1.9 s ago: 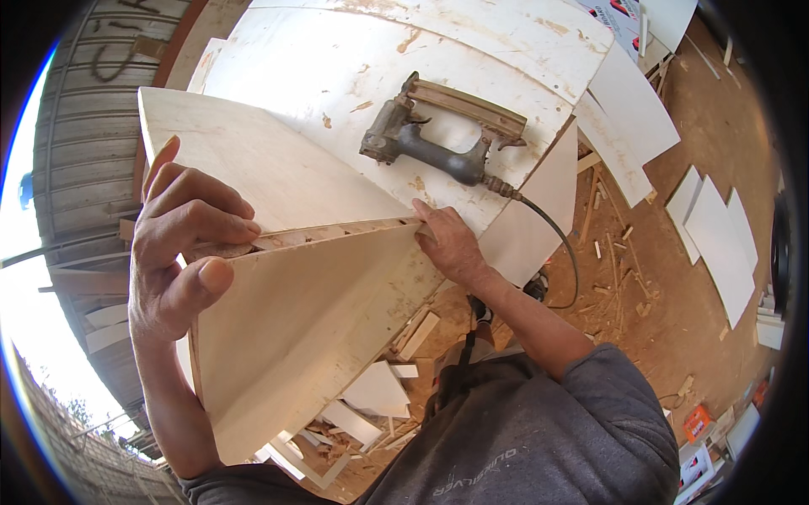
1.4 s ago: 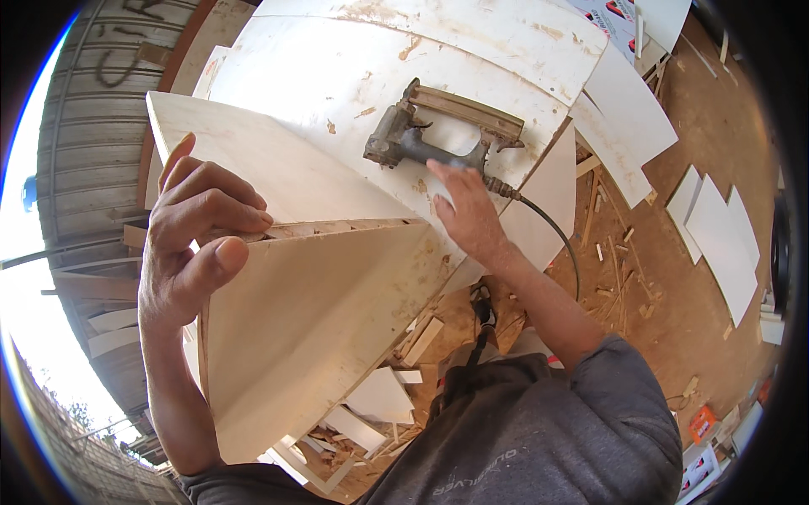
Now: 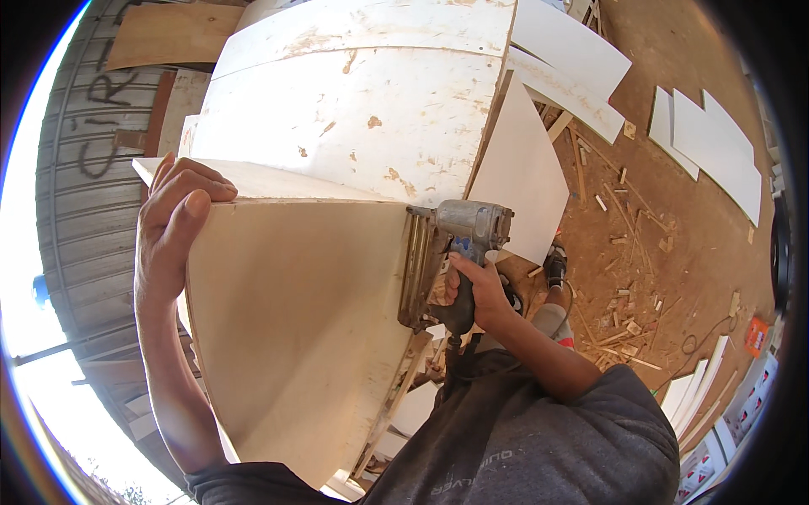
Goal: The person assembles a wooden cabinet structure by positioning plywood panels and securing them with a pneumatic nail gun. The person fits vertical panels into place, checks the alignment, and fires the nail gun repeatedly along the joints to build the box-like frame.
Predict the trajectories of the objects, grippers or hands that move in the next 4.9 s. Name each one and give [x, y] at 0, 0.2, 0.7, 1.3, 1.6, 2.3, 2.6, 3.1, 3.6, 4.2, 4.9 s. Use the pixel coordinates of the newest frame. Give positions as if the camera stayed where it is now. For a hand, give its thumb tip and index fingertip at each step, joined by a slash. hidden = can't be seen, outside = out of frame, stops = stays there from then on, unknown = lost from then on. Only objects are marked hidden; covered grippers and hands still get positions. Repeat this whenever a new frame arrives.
gray pneumatic nail gun: [455, 259] [451, 261] [450, 262] [445, 266] [444, 266] [526, 266] [521, 277] [480, 270] [446, 261] [458, 245] [439, 256]
white plywood cabinet frame: [301, 322] [295, 319] [290, 317] [282, 316] [277, 337] [286, 341] [292, 339] [291, 328] [301, 324] [333, 339] [294, 334]
left hand: [210, 188]/[221, 203] [211, 186]/[222, 201] [214, 186]/[224, 201] [214, 181]/[224, 198] [219, 188]/[228, 196] [219, 178]/[230, 177] [207, 173]/[223, 176] [193, 185]/[213, 188] [291, 225]/[271, 215] [321, 217]/[321, 221] [231, 189]/[228, 197]
right hand: [452, 256]/[455, 270] [453, 258]/[455, 271] [452, 260]/[455, 275] [451, 264]/[450, 275] [454, 258]/[452, 265] [543, 256]/[534, 234] [531, 274]/[522, 249] [481, 283]/[484, 289] [456, 315]/[453, 267] [456, 296]/[448, 269] [424, 288]/[432, 300]

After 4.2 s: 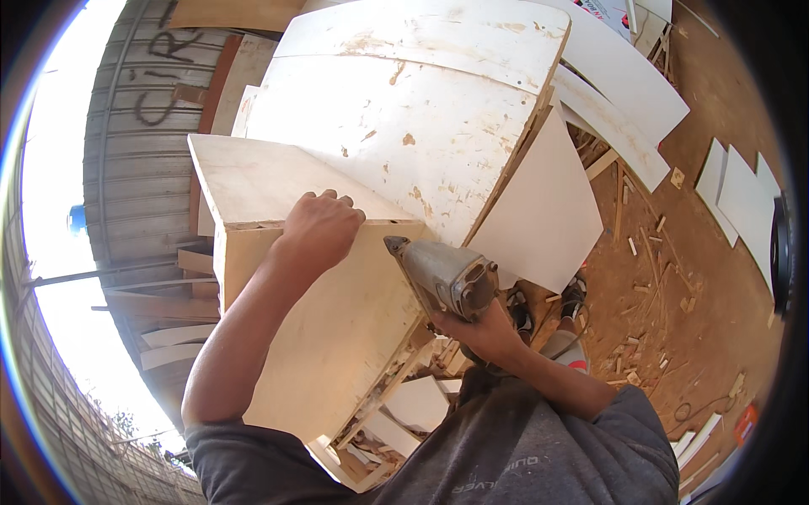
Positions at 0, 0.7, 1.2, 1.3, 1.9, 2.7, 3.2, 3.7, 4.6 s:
gray pneumatic nail gun: [442, 280] [430, 281] [425, 284] [425, 284] [424, 284] [357, 287] [375, 286] [377, 287] [444, 112]
white plywood cabinet frame: [331, 328] [295, 323] [282, 316] [281, 315] [280, 321] [287, 323] [282, 326] [280, 330] [295, 348]
left hand: [341, 229]/[341, 230] [261, 214]/[262, 212] [234, 201]/[262, 206] [235, 198]/[262, 206] [221, 196]/[260, 206] [252, 196]/[264, 187] [251, 195]/[256, 193] [249, 198]/[257, 190] [265, 225]/[255, 205]
right hand: [436, 320]/[440, 293] [409, 307]/[415, 318] [407, 305]/[406, 317] [408, 303]/[408, 317] [413, 301]/[413, 316] [355, 316]/[367, 316] [363, 317]/[372, 285] [361, 315]/[372, 287] [479, 137]/[468, 86]

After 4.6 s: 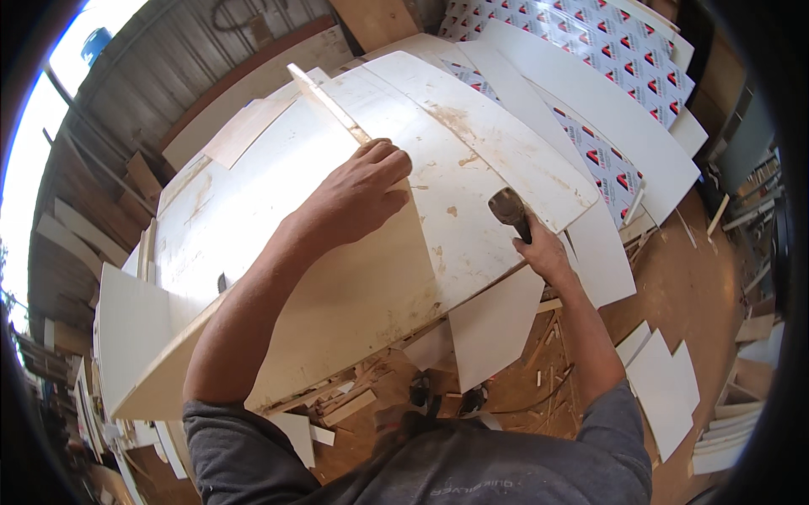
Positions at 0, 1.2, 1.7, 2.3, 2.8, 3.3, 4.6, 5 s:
white plywood cabinet frame: [335, 309] [232, 358] [225, 365] [246, 437] [290, 435] [318, 370] [291, 373] [293, 377]
left hand: [404, 197]/[404, 176] [104, 335]/[91, 328] [119, 393]/[118, 394] [153, 468]/[155, 471] [207, 493]/[206, 495] [206, 456]/[209, 457] [283, 440]/[301, 437] [284, 442]/[301, 441]
right hand: [516, 241]/[527, 207] [392, 119]/[415, 98] [411, 129]/[415, 107] [523, 240]/[541, 210] [544, 329]/[555, 319] [502, 297]/[519, 287] [299, 303]/[305, 284] [296, 305]/[311, 293]

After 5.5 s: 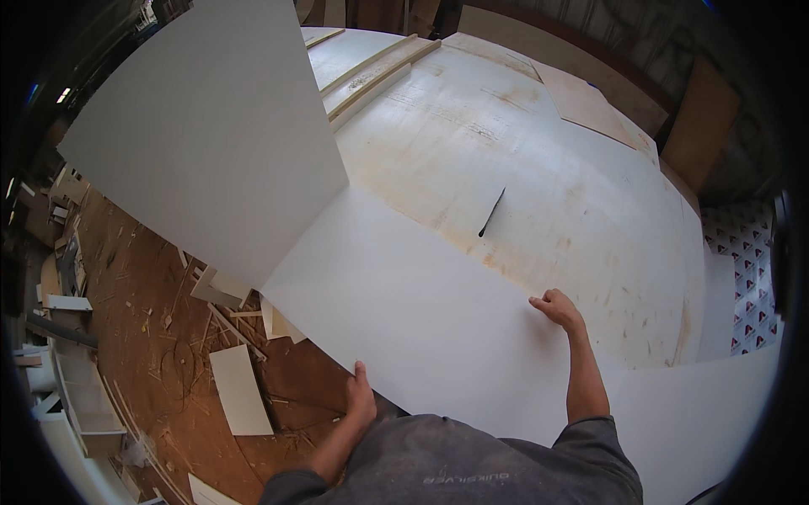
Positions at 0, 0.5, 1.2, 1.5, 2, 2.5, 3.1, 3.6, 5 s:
white plywood cabinet frame: [442, 328] [443, 324] [526, 221] [562, 168] [574, 126] [561, 120] [551, 117] [569, 132] [569, 132]
left hand: [356, 361]/[372, 369] [352, 349]/[367, 356] [438, 243]/[453, 254] [499, 196]/[509, 211] [522, 153]/[534, 166] [509, 146]/[520, 151] [504, 144]/[517, 150] [515, 174]/[506, 169] [217, 192]/[203, 174]
right hand: [532, 303]/[545, 310] [536, 303]/[551, 311] [627, 180]/[640, 207] [662, 129]/[680, 158] [663, 96]/[679, 120] [641, 96]/[657, 116] [635, 107]/[652, 122] [633, 107]/[645, 107] [649, 422]/[651, 427]

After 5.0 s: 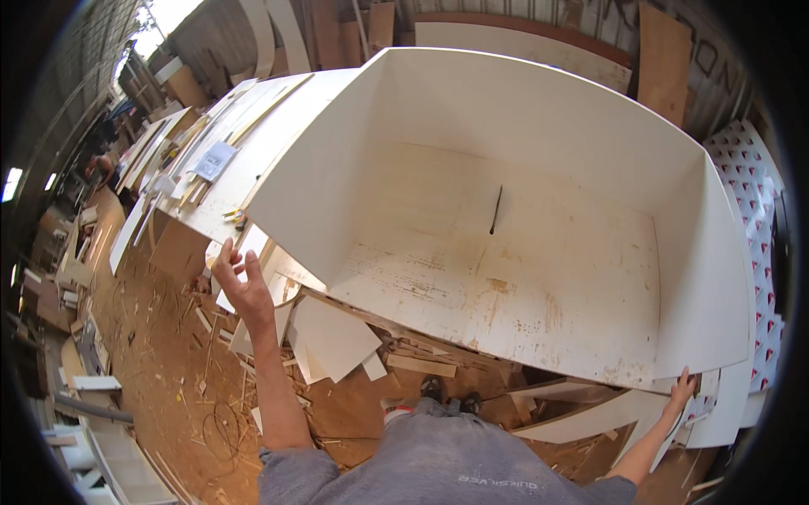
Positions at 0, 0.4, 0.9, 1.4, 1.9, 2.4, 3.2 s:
white plywood cabinet frame: [531, 120] [530, 116] [530, 136] stops
left hand: [251, 252]/[234, 238] [260, 206]/[246, 194] [273, 246]/[243, 227] [324, 448]/[324, 444] [306, 458]/[308, 458] [355, 396]/[355, 393] [395, 388]/[391, 383]
right hand: [688, 367]/[692, 372] [681, 358]/[677, 364] [668, 373]/[671, 376] [460, 403]/[466, 400] [435, 422]/[443, 417] outside outside

